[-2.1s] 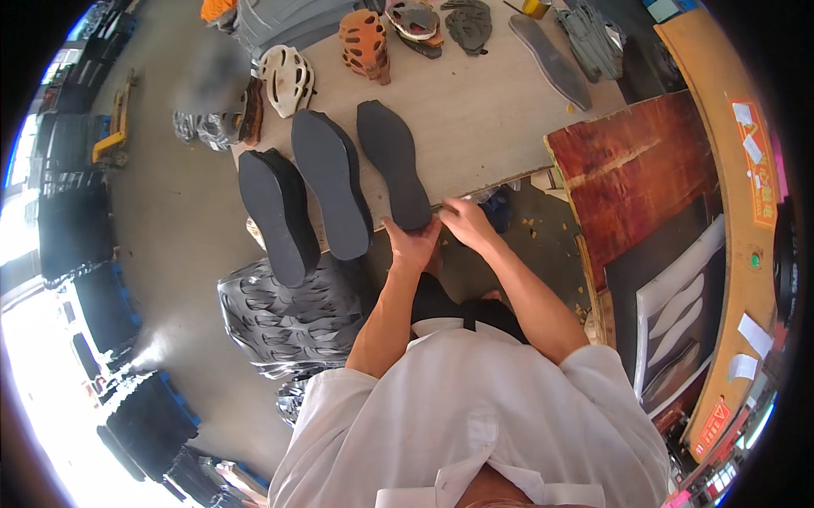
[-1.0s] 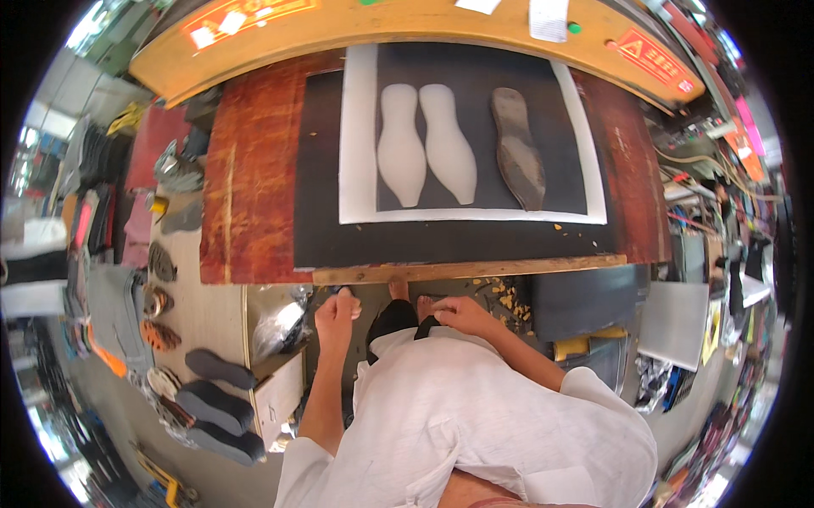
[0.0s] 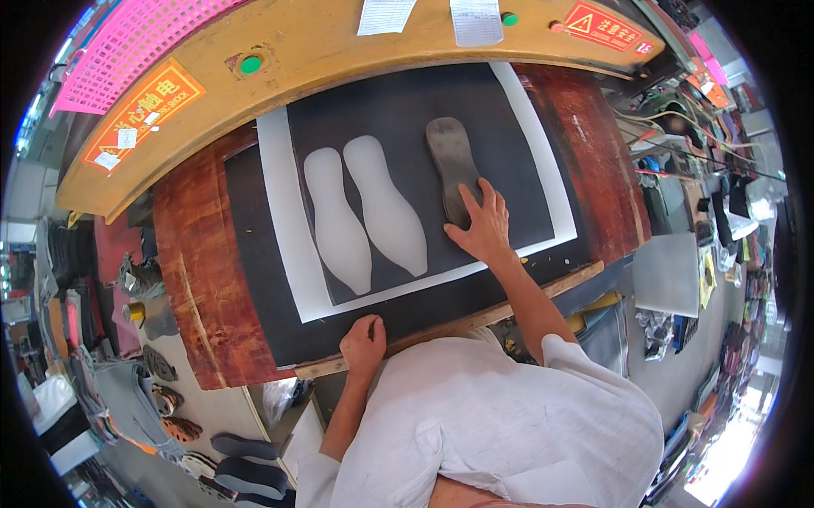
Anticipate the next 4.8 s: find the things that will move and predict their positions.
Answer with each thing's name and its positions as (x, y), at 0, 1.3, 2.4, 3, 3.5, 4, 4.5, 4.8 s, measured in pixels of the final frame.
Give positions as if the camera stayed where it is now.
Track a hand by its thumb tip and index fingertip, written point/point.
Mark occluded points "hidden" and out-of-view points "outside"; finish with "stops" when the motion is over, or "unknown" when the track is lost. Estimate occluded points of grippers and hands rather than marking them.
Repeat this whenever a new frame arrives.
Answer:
metal insole-shaped cutting die: (454, 171) (471, 155) (461, 168) (454, 172) (433, 174) (429, 170) (395, 112) (395, 112)
red wooden sliding press table with cutting mat: (407, 210) (407, 210) (407, 210) (407, 210) (407, 210) (407, 210) (395, 169) (388, 149)
left hand: (379, 320)/(376, 318) (381, 295)/(380, 298) outside (369, 325)/(371, 315) (371, 326)/(373, 316) (368, 316)/(370, 308) (346, 249)/(347, 243) (332, 187)/(330, 197)
right hand: (449, 228)/(462, 187) (455, 173)/(463, 140) (446, 195)/(456, 160) (442, 199)/(445, 167) (424, 205)/(419, 176) (422, 196)/(425, 170) (476, 165)/(478, 152) (468, 154)/(468, 145)

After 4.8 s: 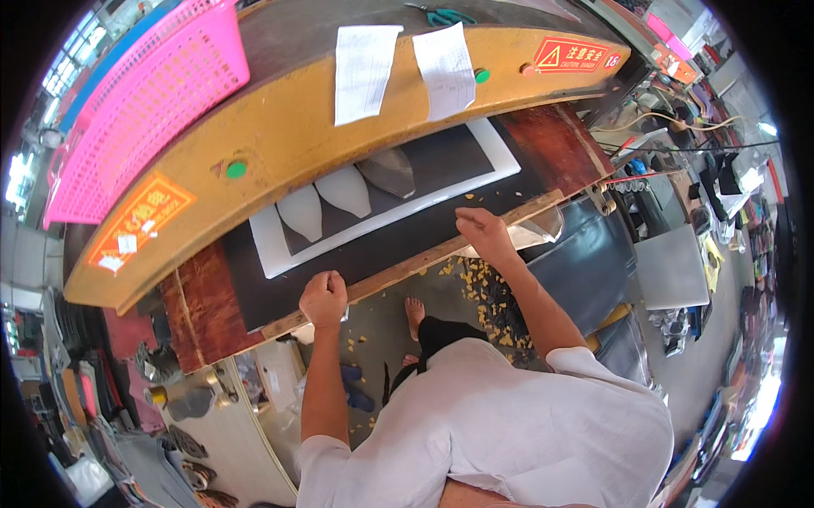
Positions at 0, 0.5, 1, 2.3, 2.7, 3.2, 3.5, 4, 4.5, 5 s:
metal insole-shaped cutting die: (385, 169) (385, 169) (385, 169) (385, 169) (385, 169) (385, 169) (405, 216) (431, 231) (462, 215) (456, 202)
red wooden sliding press table with cutting mat: (382, 222) (384, 189) (393, 177) (475, 226) (460, 234) (443, 261) (426, 262) (414, 274) stops
left hand: (334, 273)/(334, 282) (303, 217)/(299, 228) (287, 217)/(280, 224) (348, 343)/(337, 345) (344, 346)/(335, 348) (364, 361)/(359, 365) (374, 364)/(370, 368) (390, 382)/(388, 387) (393, 386)/(390, 391) (388, 371)/(385, 377)
right hand: (460, 222)/(459, 212) (458, 126)/(464, 107) (428, 166)/(439, 171) (497, 287)/(503, 296) (498, 290)/(504, 298) (506, 294)/(510, 292) (435, 278)/(442, 244) (446, 269)/(439, 234) (472, 267)/(468, 242) (464, 251)/(461, 226)

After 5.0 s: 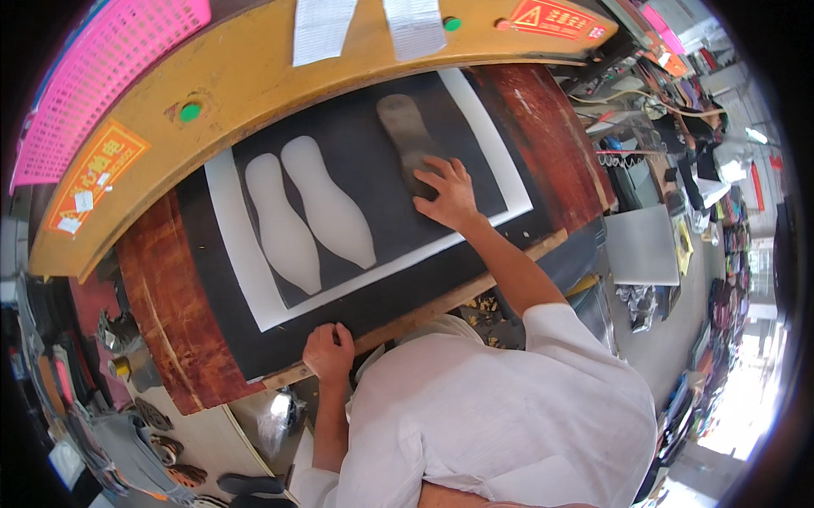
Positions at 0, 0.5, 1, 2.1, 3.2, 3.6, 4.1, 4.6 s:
metal insole-shaped cutting die: (413, 150) (383, 98) (383, 98) (383, 98) (454, 149) (452, 150) (472, 136) (458, 151)
red wooden sliding press table with cutting mat: (362, 216) (351, 159) (351, 133) (350, 162) (386, 210) stops
left hand: (339, 324)/(335, 331) (341, 216)/(335, 220) (312, 157)/(307, 162) (356, 206)/(342, 204) (453, 312)/(449, 274) (453, 308)/(447, 273) (456, 315)/(448, 277) (449, 322)/(445, 283)
right hand: (418, 198)/(416, 172) (413, 197)/(409, 181) (427, 62)/(446, 37) (430, 160)/(431, 158) (459, 198)/(457, 174) (431, 148)/(456, 124) (484, 146)/(449, 148) (455, 155)/(442, 118)

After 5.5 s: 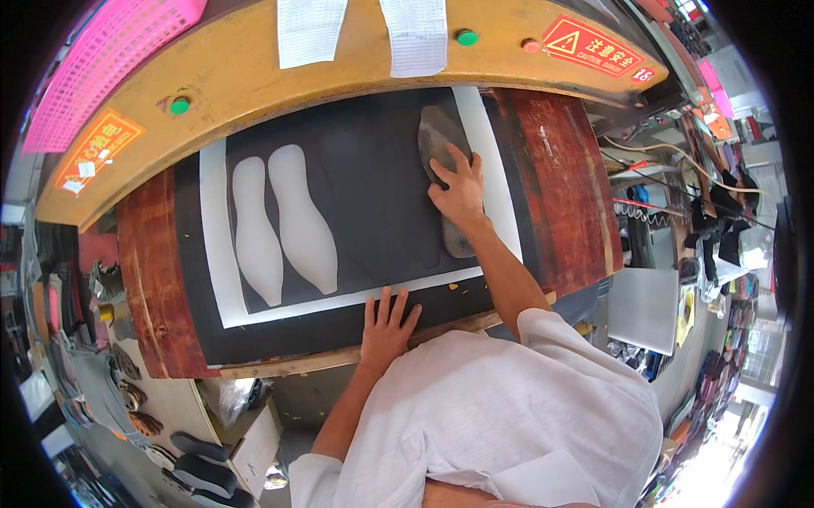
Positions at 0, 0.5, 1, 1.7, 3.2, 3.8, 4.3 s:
metal insole-shaped cutting die: (450, 180) (443, 154) (443, 154) hidden (556, 223) (555, 241) (555, 241)
black material sheet: (352, 190) (352, 190) (352, 190) (352, 190) (352, 190) (356, 194) (365, 210)
red wooden sliding press table with cutting mat: (369, 222) (374, 210) (373, 160) (355, 149) (366, 229) stops
left hand: (409, 324)/(416, 307) (405, 308)/(407, 275) (375, 201)/(365, 178) (361, 158)/(353, 134) (451, 303)/(448, 274) (441, 299)/(431, 273) (438, 254)/(428, 243)
right hand: (438, 186)/(432, 164) (461, 151)/(469, 133) (472, 138)/(479, 121) (425, 126)/(429, 127) (546, 241)/(563, 222) (470, 248)/(466, 253) (481, 300)/(470, 288)

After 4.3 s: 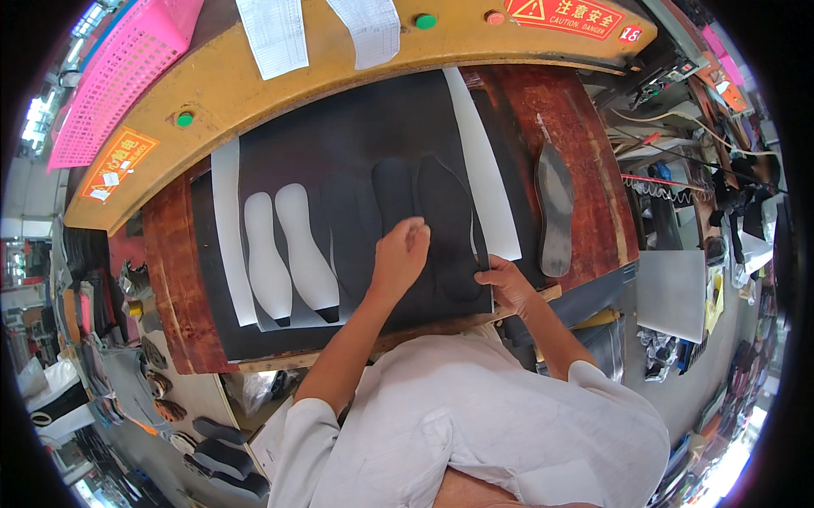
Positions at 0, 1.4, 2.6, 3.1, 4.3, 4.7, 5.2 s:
black material sheet: (362, 197) (342, 214) (342, 229) (338, 216) (336, 214) (330, 225) (317, 228)
thin bunch of black insoles: (445, 226) (453, 222) (402, 220) (361, 202) (449, 1) (328, 185) (296, 164)
left hand: (425, 231)/(418, 221) (392, 322)/(401, 322) (400, 306)/(410, 311) (361, 314)/(370, 311) (363, 313)/(370, 320) (350, 325)/(359, 334) (370, 324)/(380, 324)
right hand: (476, 277)/(466, 266) (446, 176)/(442, 162) (442, 279)/(400, 271) (375, 257)/(351, 247) outside (357, 209)/(341, 188) (325, 155)/(332, 141)

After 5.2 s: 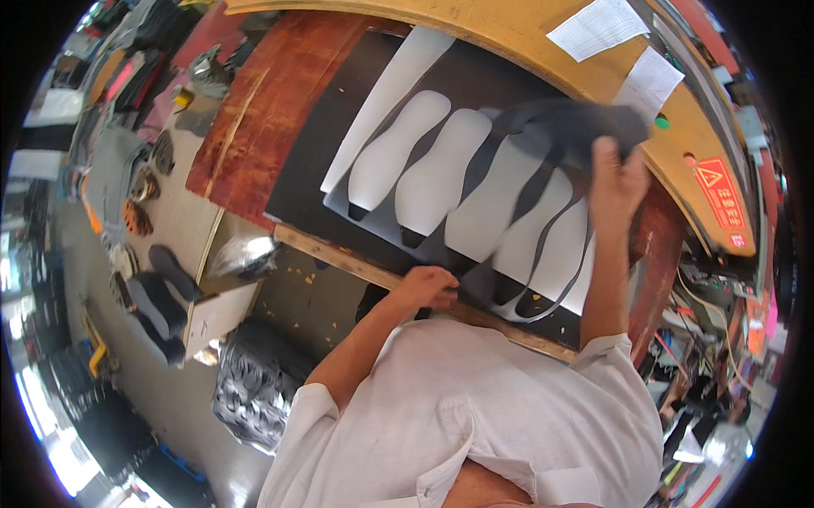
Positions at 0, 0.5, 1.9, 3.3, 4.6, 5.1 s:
metal insole-shaped cutting die: (622, 302) (622, 302) (622, 302) (622, 302) (608, 307) (562, 229)
black material sheet: (490, 171) (485, 150) (460, 139) (514, 174) (490, 189) (479, 173)
thin bunch of black insoles: (579, 130) (523, 111) (384, 204) (250, 139) stops
left hand: (450, 282)/(454, 288) (471, 219)/(479, 186) (374, 255)/(396, 175) (302, 234)/(300, 231) (360, 202)/(344, 180) (328, 197)/(329, 187)
right hand: (592, 145)/(599, 141) (576, 151)/(576, 147) (409, 85)/(407, 85) (554, 319)/(547, 312) (612, 283)/(640, 282) (550, 222)/(581, 167)

